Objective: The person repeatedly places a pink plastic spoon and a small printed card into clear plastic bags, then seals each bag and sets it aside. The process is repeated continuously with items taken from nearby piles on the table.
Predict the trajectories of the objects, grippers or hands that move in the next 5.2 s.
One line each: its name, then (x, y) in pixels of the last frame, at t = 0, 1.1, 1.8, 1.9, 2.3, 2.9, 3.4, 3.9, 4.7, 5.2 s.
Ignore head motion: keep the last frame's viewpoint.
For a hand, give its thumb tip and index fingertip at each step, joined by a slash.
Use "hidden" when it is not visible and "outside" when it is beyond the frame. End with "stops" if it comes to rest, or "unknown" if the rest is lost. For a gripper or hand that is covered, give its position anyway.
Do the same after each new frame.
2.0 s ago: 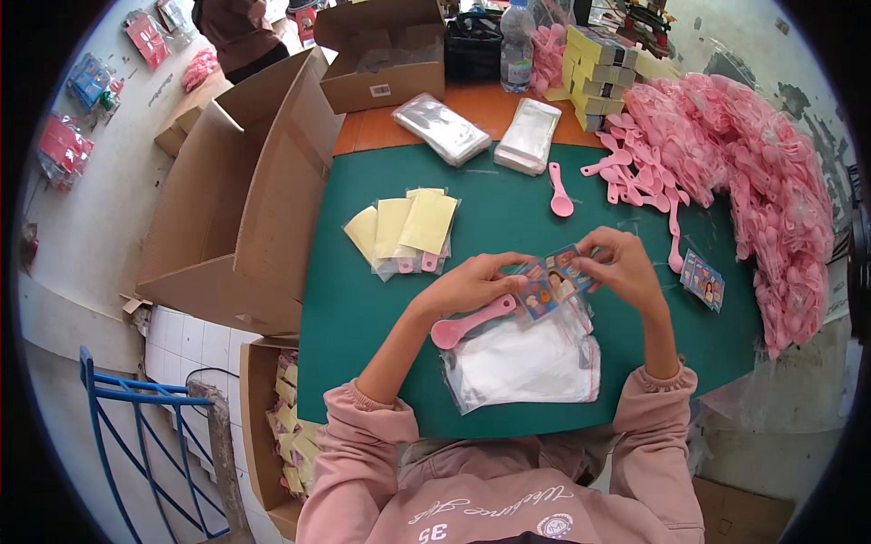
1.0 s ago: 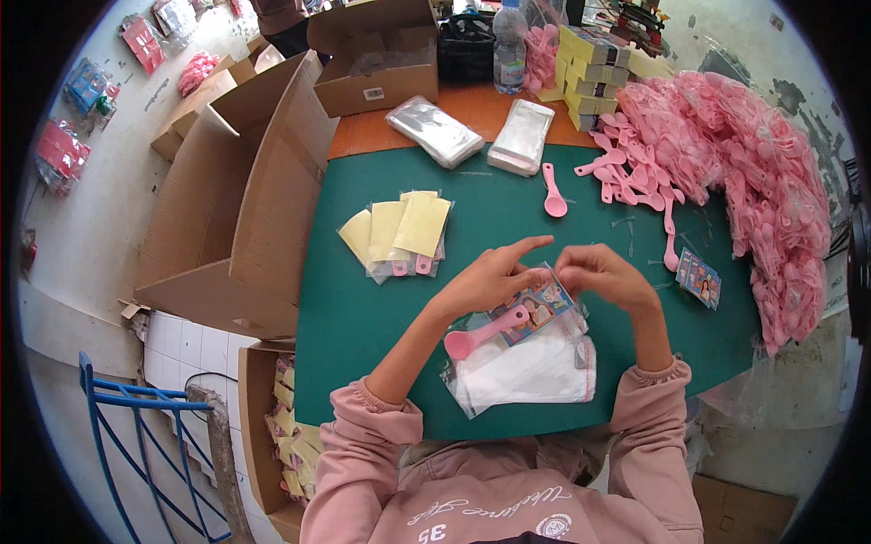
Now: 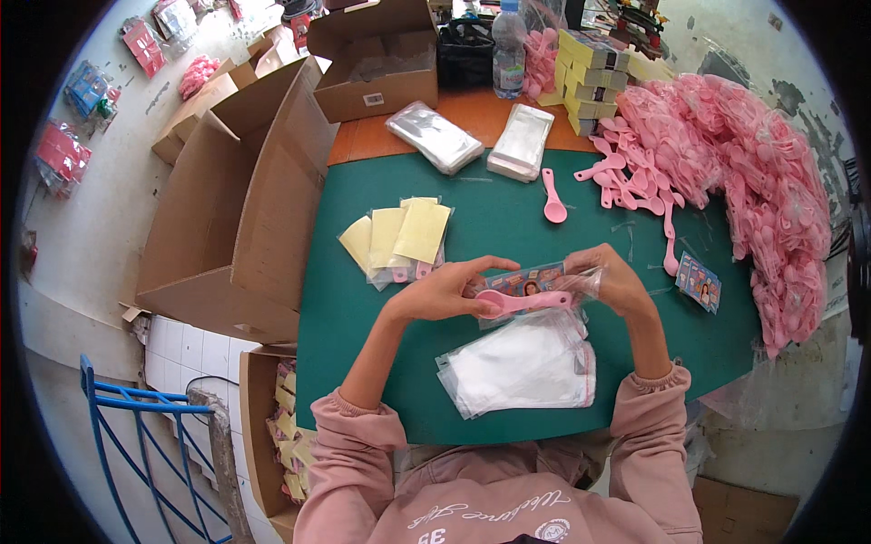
pink plastic spoon: (521, 301) hidden (520, 275) (520, 274) (530, 276) (533, 285) (470, 274) (372, 252) stops
printed card with yellow back: (524, 286) (506, 240) (507, 242) (506, 240) (512, 244) (511, 251) (459, 238) (375, 216) stops
clear plastic bag: (533, 291) (508, 253) (507, 257) (506, 256) (513, 257) (512, 257) (459, 246) (373, 224) stops
pink plastic spoon: (553, 197) (553, 197) (553, 197) (553, 197) (553, 197) (553, 197) (553, 197) (556, 209) (566, 210) (567, 258)
clear plastic bag: hidden hidden hidden hidden hidden hidden hidden (511, 340) (506, 308) (507, 327)
left hand: (499, 311)/(511, 265) (492, 287)/(493, 266) (497, 288)/(510, 287) (494, 286)/(509, 285) (500, 296)/(501, 274) (502, 292)/(490, 286) (450, 274)/(451, 246) (537, 318)/(541, 293) (527, 286)/(529, 285) (528, 297)/(527, 282)
right hand: (561, 290)/(558, 282) (502, 316)/(507, 306) (631, 250)/(633, 214) (558, 300)/(557, 252) (536, 291)/(538, 280) (539, 275)/(543, 274) (546, 226)/(549, 221) (565, 199)/(570, 189) (583, 223)/(583, 209) (604, 231)/(605, 225)

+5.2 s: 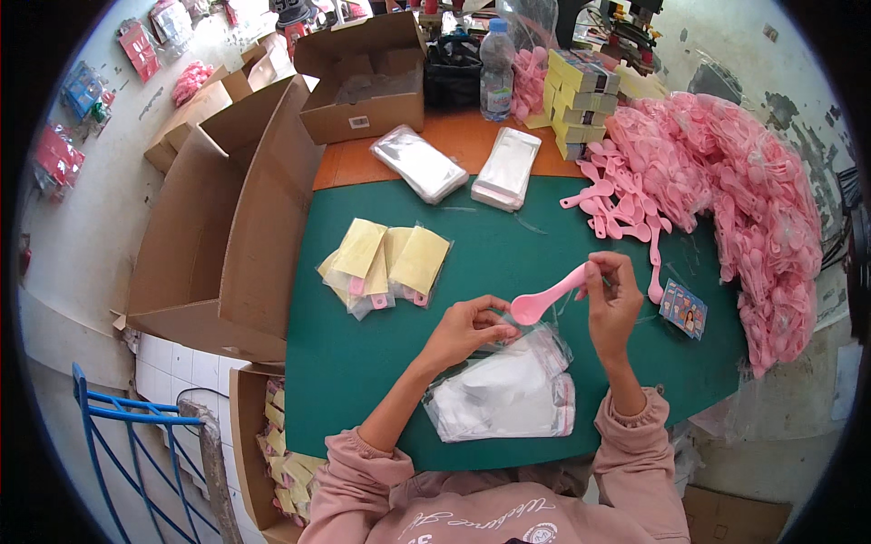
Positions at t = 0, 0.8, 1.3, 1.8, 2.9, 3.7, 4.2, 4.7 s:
pink plastic spoon: (548, 295) (472, 353) (468, 348) (481, 350) (490, 357) (506, 345) (510, 323) (511, 304)
printed card with yellow back: (683, 309) (683, 309) (689, 307) (573, 304) (519, 341) (506, 327) (489, 284) (502, 267)
clear plastic bag: (490, 356) (485, 335) (484, 333) (494, 337) (488, 355) (514, 333) (495, 299) (504, 285)
left hand: (511, 328)/(510, 312) (502, 308)/(517, 319) (500, 303)/(513, 314) (516, 308)/(523, 319) (519, 324)/(516, 284) (484, 346)/(495, 301) (485, 308)/(457, 268) (495, 334)/(477, 285)
right hand: (588, 266)/(590, 259) (552, 324)/(524, 313) (704, 312)/(716, 307) (587, 298)/(592, 287) (526, 342)/(523, 326) (539, 321)/(542, 316) (512, 300)/(512, 263) (519, 271)/(525, 251)

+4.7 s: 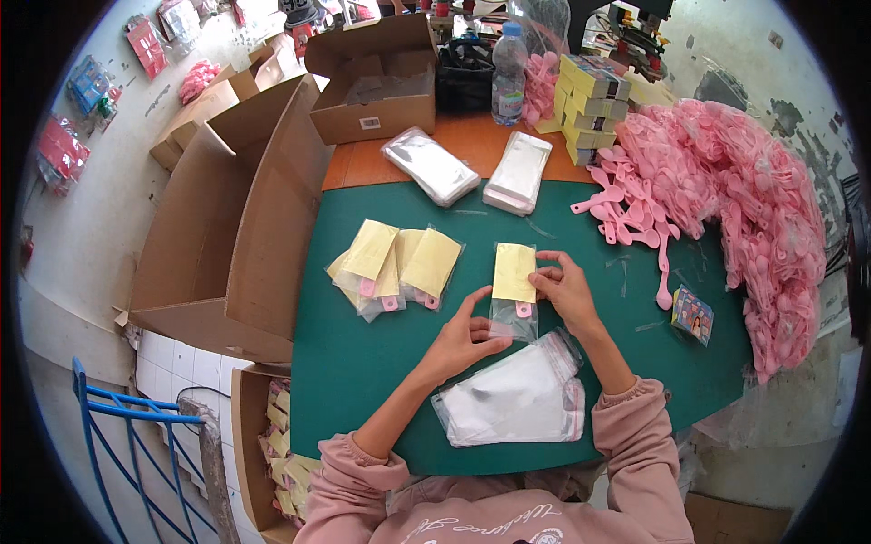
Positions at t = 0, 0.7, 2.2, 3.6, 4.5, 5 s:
printed card with yellow back: (514, 272) (520, 263) (520, 279) (519, 283) (383, 254) hidden
clear plastic bag: (514, 290) (518, 286) (518, 293) (520, 292) (381, 259) hidden
bunch of yellow spoon packets: (395, 268) (395, 268) (395, 268) (395, 268) (402, 264) (399, 298)
left hand: (506, 339)/(488, 290) (489, 325)/(488, 297) (498, 322)/(518, 324) (502, 324)/(495, 318) (364, 270)/(346, 245) (406, 299)/(384, 265)
right hand: (529, 276)/(536, 257) (541, 269)/(546, 253) (696, 245)/(702, 226) (540, 314)/(551, 314) (470, 315)/(472, 283) (413, 318)/(424, 286)

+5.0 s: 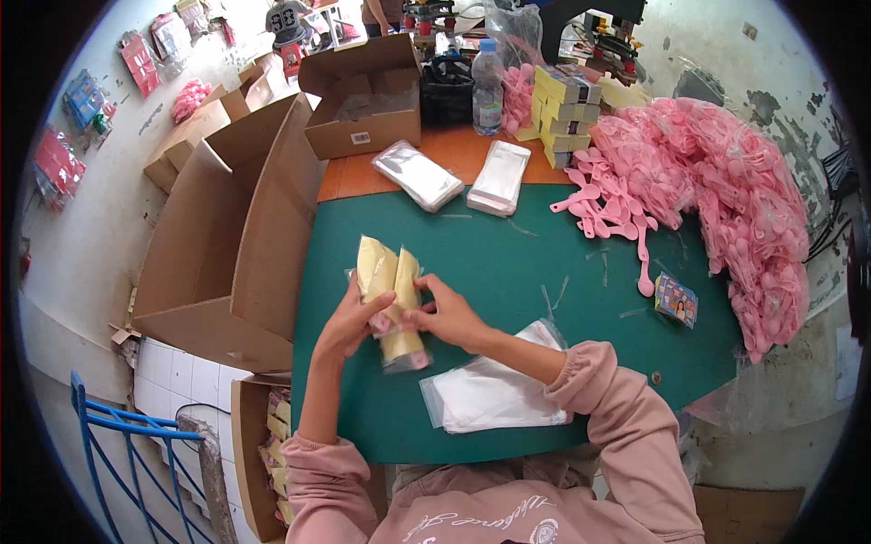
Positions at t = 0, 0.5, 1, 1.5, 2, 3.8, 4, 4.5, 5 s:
bunch of yellow spoon packets: (391, 299) (237, 411) hidden hidden hidden hidden hidden hidden hidden
pink plastic spoon: (641, 228) (641, 228) (641, 229) (656, 233) (578, 268) (524, 320) (497, 358) (484, 351) (486, 353)
printed card with yellow back: (676, 299) (676, 299) (676, 299) (676, 299) (676, 299) (676, 299) (676, 299) (682, 299) (566, 303)
clear plastic bag: hidden hidden hidden (506, 373) (502, 367) (497, 346) (502, 344) (500, 337) (494, 342)
left hand: (397, 299)/(375, 270) (248, 437)/(227, 413) (243, 406)/(217, 397) (512, 365)/(504, 351) (511, 354)/(505, 344) (507, 322)/(521, 333) (513, 311)/(530, 323) (510, 302)/(526, 315) (515, 301)/(527, 313)
right hand: (405, 317)/(414, 288) (512, 362)/(490, 337) (639, 248)/(646, 236) (666, 242)/(669, 239) (603, 259)/(599, 251) (557, 294)/(553, 286) (549, 333)/(528, 316) (699, 305)/(708, 304) (593, 285)/(596, 280)

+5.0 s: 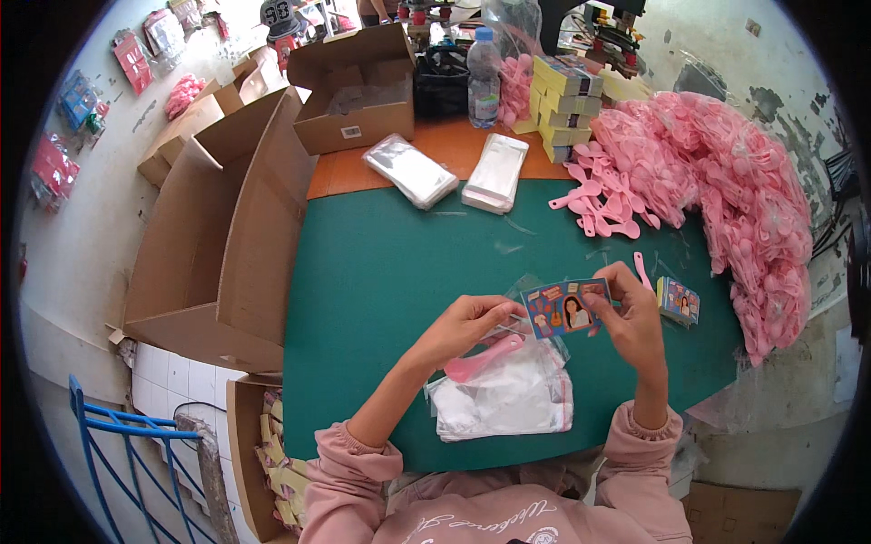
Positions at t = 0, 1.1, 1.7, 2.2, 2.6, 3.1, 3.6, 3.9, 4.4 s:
pink plastic spoon: (482, 359) (489, 375) (479, 371) (485, 377) (513, 343) hidden hidden hidden (506, 318)
printed card with yellow back: (566, 307) (533, 346) (513, 350) (511, 355) (518, 327) (483, 268) (483, 269) (485, 280) (490, 282)
clear plastic bag: (490, 347) (496, 366) (499, 354) (492, 364) (531, 331) (487, 286) (486, 282) (488, 290) (492, 296)
left hand: (512, 304)/(525, 316) (531, 338)/(537, 320) (520, 332)/(530, 312) (521, 345)/(520, 300) (472, 349)/(488, 304) (464, 305)/(462, 286) (468, 321)/(466, 294) (479, 330)/(490, 306) (477, 326)/(493, 323)
right hand: (595, 289)/(598, 283) (540, 348)/(551, 333) (558, 316)/(554, 316) (531, 359)/(527, 340) (553, 329)/(554, 323) (508, 335)/(502, 304) (479, 341)/(483, 330) (488, 356)/(495, 346) (641, 262)/(644, 243)

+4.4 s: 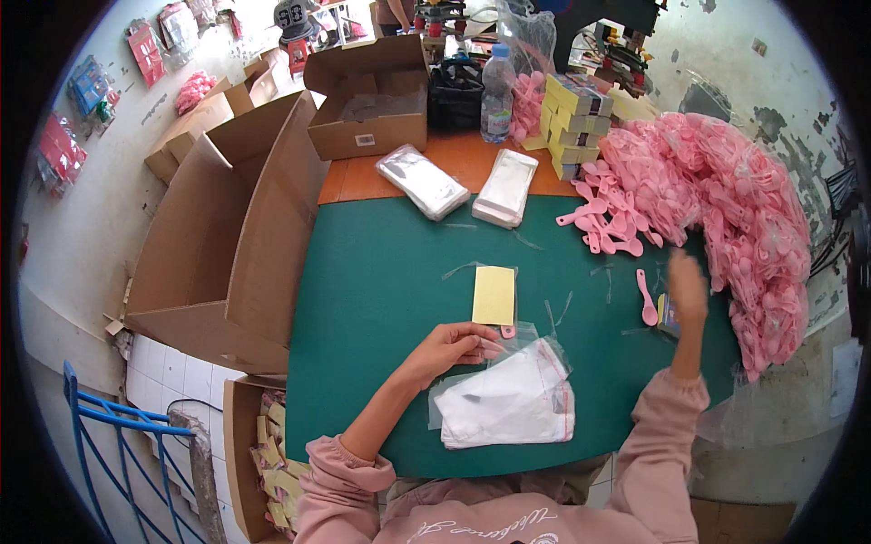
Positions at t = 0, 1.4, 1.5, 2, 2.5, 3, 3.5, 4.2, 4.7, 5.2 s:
pink plastic spoon: (508, 330) (505, 332) (506, 331) (446, 310) (387, 287) stops
printed card with yellow back: (494, 295) (487, 299) (487, 298) (420, 265) stops
clear plastic bag: (495, 309) (487, 304) (489, 303) (417, 269) stops
pink plastic spoon: (646, 299) (646, 299) (646, 299) (637, 278) (620, 284) (550, 306) (518, 330) (459, 361) (453, 366) (448, 372)
printed card with yellow back: (668, 314) (668, 314) (668, 314) (668, 314) (668, 314) (668, 314) (668, 314) (674, 314) (567, 301) (514, 348)
clear plastic bag: hidden hidden hidden (503, 365) (493, 370) (482, 366) (483, 365) (472, 347) (468, 353) (468, 368)
left hand: (479, 338)/(495, 335) (476, 334)/(477, 312) (475, 334)/(477, 308) (445, 318)/(441, 291) (498, 348)/(506, 325) (504, 345)/(505, 324) (499, 324)/(504, 320) (492, 312)/(505, 321) (496, 313)/(507, 328) (505, 332)/(508, 337)
right hand: (639, 278)/(642, 260) (514, 329)/(513, 301) (514, 329)/(511, 303) (629, 282)/(637, 268) (619, 285)/(624, 276) (571, 283)/(576, 278) (537, 303)/(550, 293) (689, 313)/(695, 311) (586, 291)/(592, 282) (525, 332)/(532, 322)

